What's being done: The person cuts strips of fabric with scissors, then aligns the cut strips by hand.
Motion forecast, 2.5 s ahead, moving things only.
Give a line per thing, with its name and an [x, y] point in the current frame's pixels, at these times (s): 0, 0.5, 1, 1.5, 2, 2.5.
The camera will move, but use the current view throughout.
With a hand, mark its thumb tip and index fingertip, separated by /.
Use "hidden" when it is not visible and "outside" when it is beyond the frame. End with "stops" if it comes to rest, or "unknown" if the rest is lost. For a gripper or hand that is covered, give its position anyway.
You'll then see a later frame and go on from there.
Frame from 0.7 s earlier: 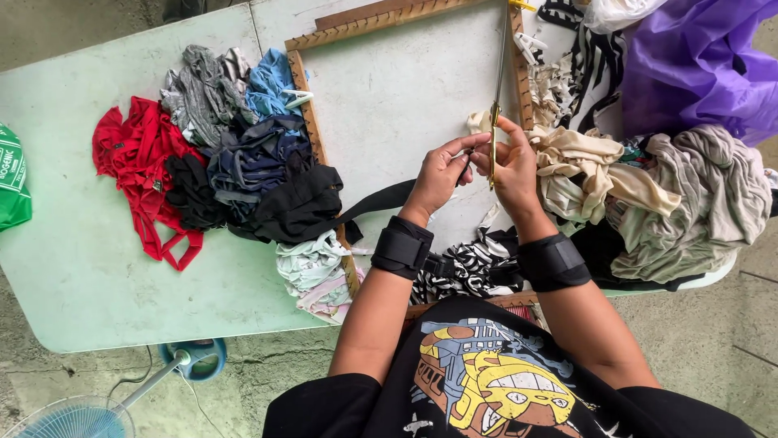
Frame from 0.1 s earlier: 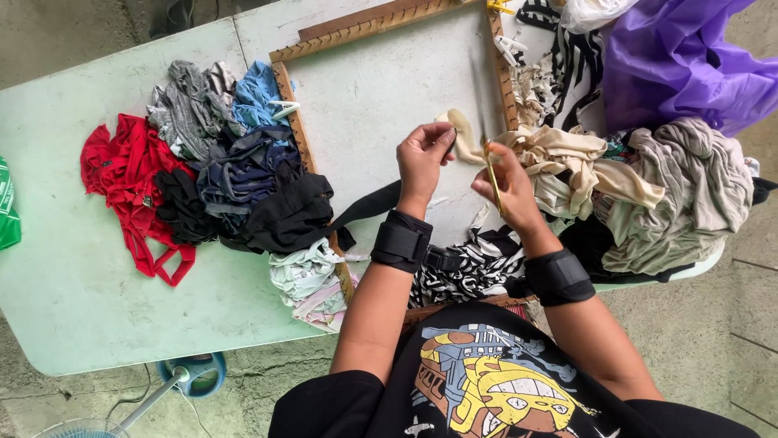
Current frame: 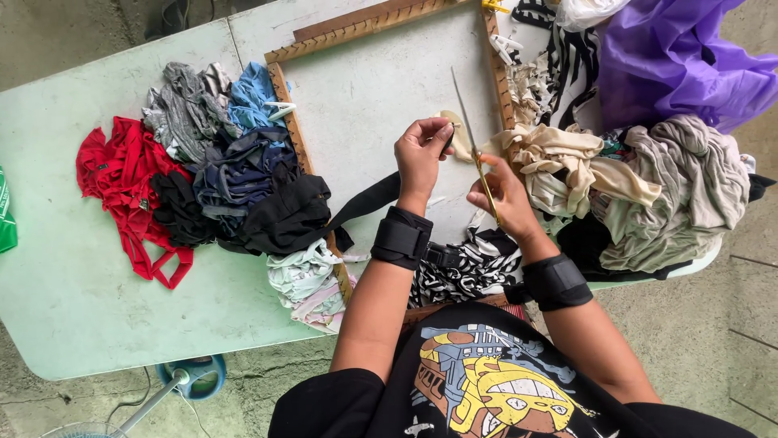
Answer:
gold-handled scissors: [475, 158] [489, 148] [524, 140] [480, 178] [446, 215] [441, 219]
black fabric strip: [381, 193] [398, 181] [398, 182] [385, 177] [368, 173] [409, 179]
cream fabric strip: [462, 146] [462, 146] [507, 134] [432, 142] [442, 121] [459, 119]
left hand: [449, 126]/[449, 123] [478, 116]/[478, 113] [478, 110]/[476, 110] [357, 116]/[348, 117] [362, 118]/[362, 98] [402, 152]/[409, 126]
right hand: [468, 198]/[479, 160] [479, 190]/[492, 157] [504, 175]/[518, 150] [495, 213]/[491, 178] [474, 240]/[454, 216] [472, 237]/[453, 216]

